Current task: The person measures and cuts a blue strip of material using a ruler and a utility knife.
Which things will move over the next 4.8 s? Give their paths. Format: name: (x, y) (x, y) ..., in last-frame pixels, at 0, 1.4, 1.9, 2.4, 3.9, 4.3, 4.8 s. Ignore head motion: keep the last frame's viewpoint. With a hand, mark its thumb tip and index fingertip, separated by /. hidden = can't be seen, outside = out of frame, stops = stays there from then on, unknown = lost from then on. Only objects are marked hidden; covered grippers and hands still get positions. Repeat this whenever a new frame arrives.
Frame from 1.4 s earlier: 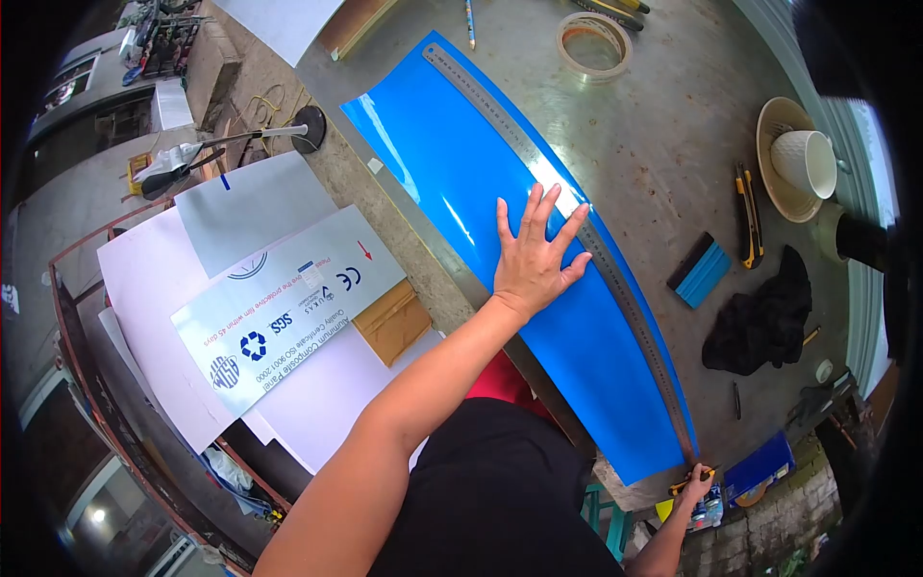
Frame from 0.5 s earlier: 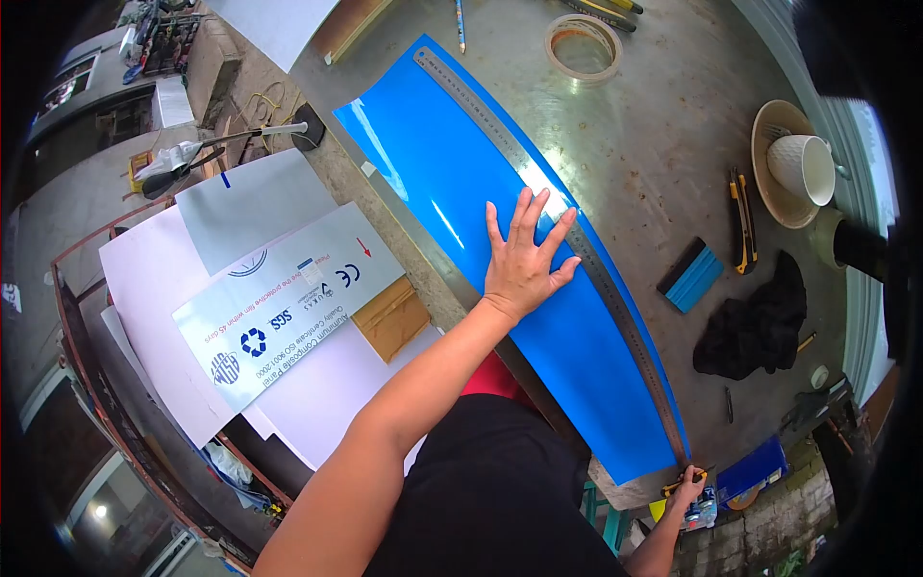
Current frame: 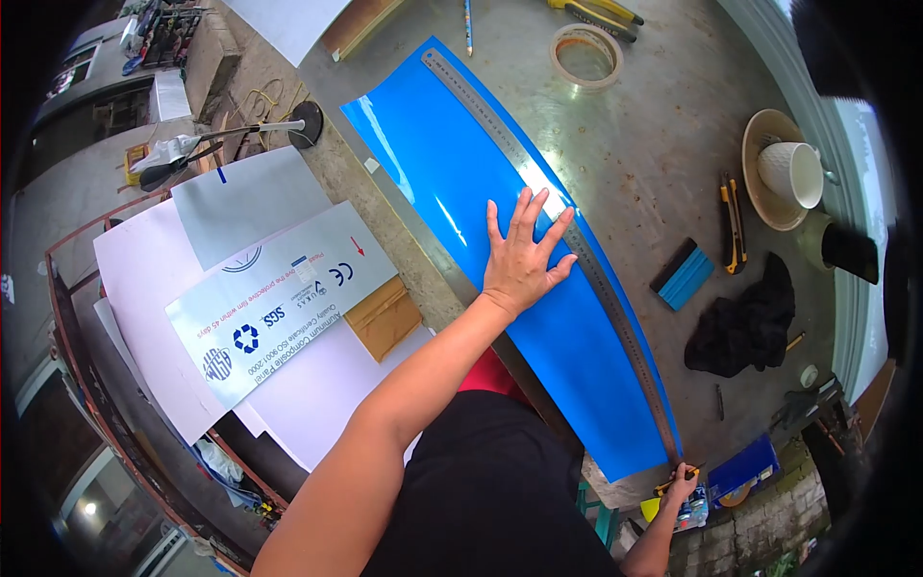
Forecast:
long steel ruler: (560, 213) (525, 176) (509, 167) (517, 176) (508, 167) (514, 180) (523, 181)
yellow and black utility knife: (679, 480) (563, 146) (469, 91) (462, 81) (447, 77) (452, 83) (496, 127)
left hand: (570, 258)/(573, 213) (518, 164)/(459, 88) (499, 150)/(454, 88) (483, 132)/(453, 88) (490, 140)/(453, 88) (489, 135)/(451, 85) (514, 161)/(455, 89)
right hand: (684, 462)/(685, 466) (567, 175)/(571, 116) (487, 115)/(468, 67) (479, 103)/(460, 60) (464, 99)/(451, 60) (472, 105)/(458, 65) (519, 160)/(503, 112)

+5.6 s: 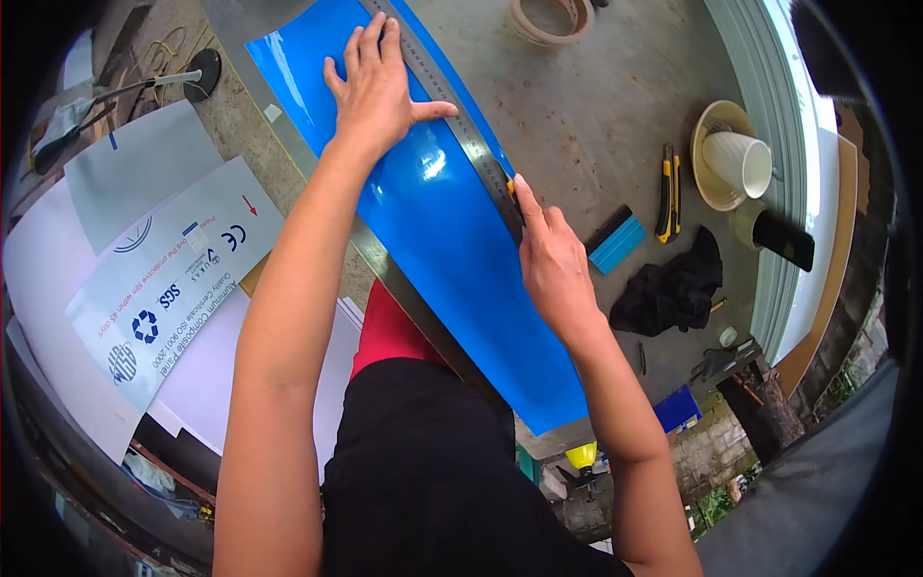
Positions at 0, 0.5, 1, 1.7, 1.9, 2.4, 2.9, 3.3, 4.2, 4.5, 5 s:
long steel ruler: (470, 141) (494, 173) (501, 195) (528, 247) (534, 253) (546, 276) (548, 286) (557, 300) (565, 321) stops
yellow and black utility knife: (515, 198) (517, 197) (526, 217) (564, 298) (564, 298) (576, 327) (588, 356) (588, 357) (604, 400) (605, 405) (609, 415)
left hand: (448, 112)/(393, 24) (518, 244)/(484, 168) (514, 242)/(486, 173) (531, 261)/(502, 206) (551, 318)/(538, 267) (554, 320)/(541, 271) (555, 321)/(541, 278) (569, 346)/(564, 307) stops
right hand: (532, 242)/(523, 181) (533, 242)/(526, 183) (541, 259)/(536, 206) (572, 333)/(572, 293) (571, 331)/(571, 294) (583, 354)/(583, 322) (593, 381)/(596, 353) (593, 381)/(596, 354) (608, 419)/(610, 398) (610, 424)/(612, 404) (614, 434)/(615, 414)

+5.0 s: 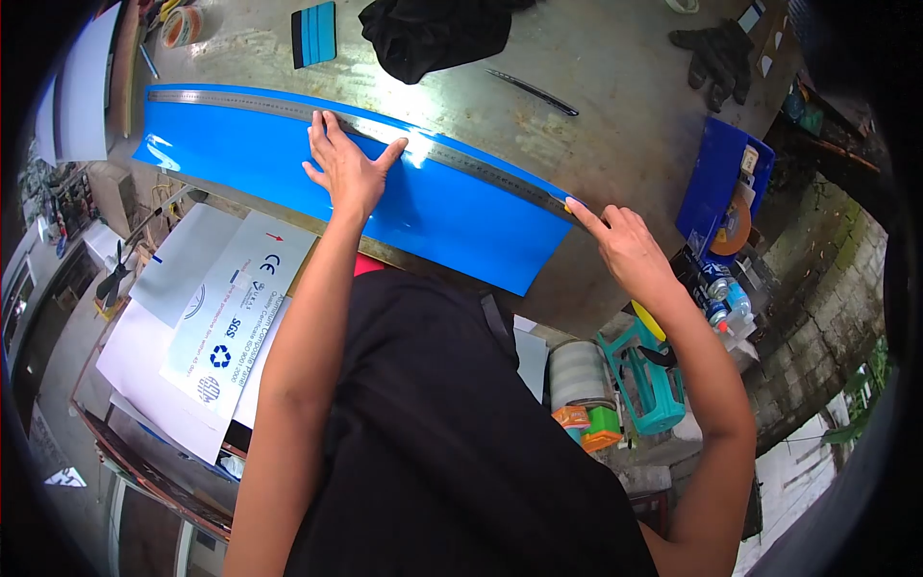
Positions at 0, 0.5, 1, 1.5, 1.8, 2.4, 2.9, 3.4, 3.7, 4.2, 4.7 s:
long steel ruler: (368, 127) (373, 129) (378, 132) (383, 135) (390, 139) (382, 145) (368, 140) (358, 132) (354, 130) (363, 133) (394, 147)
yellow and black utility knife: (570, 208) (585, 216) (591, 220) (620, 219) (615, 225) (610, 226) (627, 235) stops
right hand: (613, 241)/(573, 200) (624, 248)/(588, 207) (628, 252)/(593, 210) (609, 236)/(624, 214) (600, 234)/(618, 223) (590, 238)/(611, 228) (606, 234)/(622, 234) stops

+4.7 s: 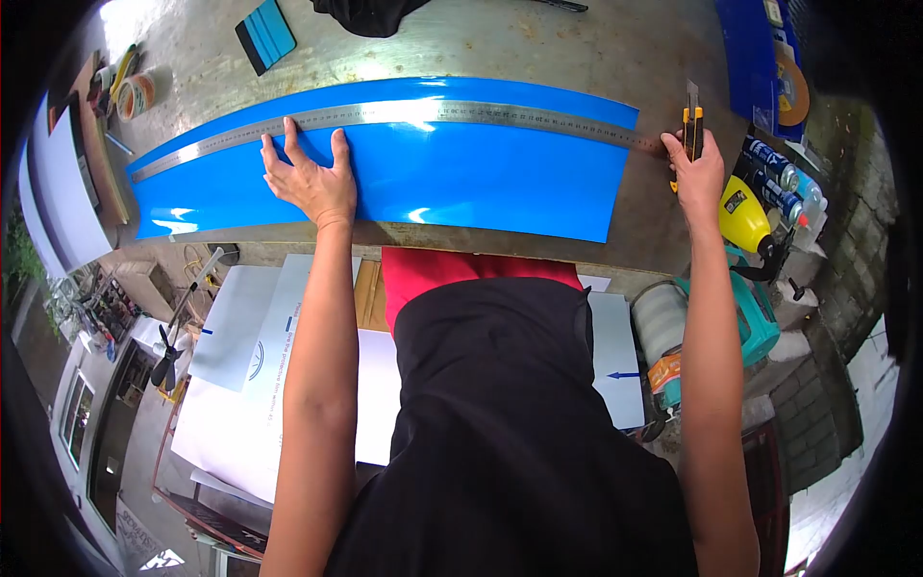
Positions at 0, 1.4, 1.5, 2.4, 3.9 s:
long steel ruler: (397, 111) (372, 112) (377, 113) (332, 116) (254, 117)

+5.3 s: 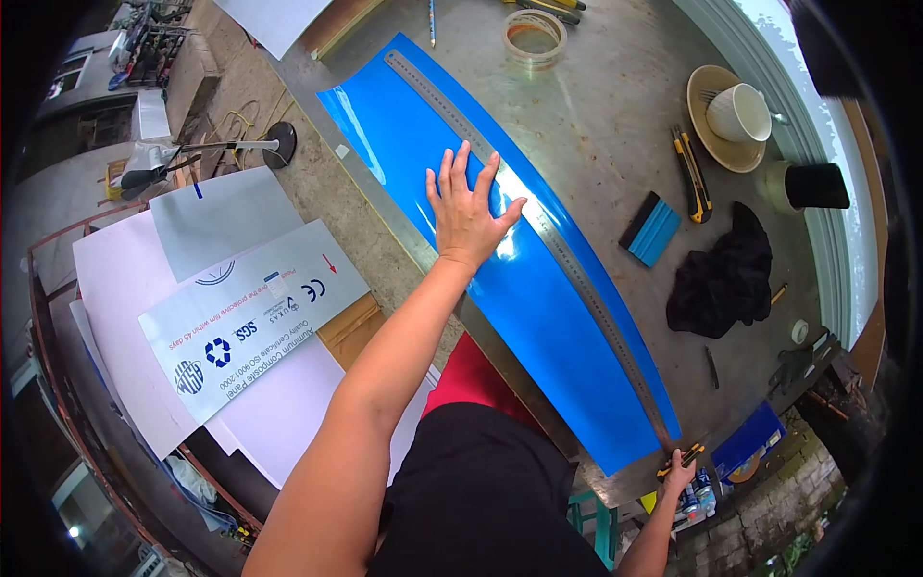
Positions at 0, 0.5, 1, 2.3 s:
long steel ruler: (529, 209) (533, 213) (596, 309) (611, 333)

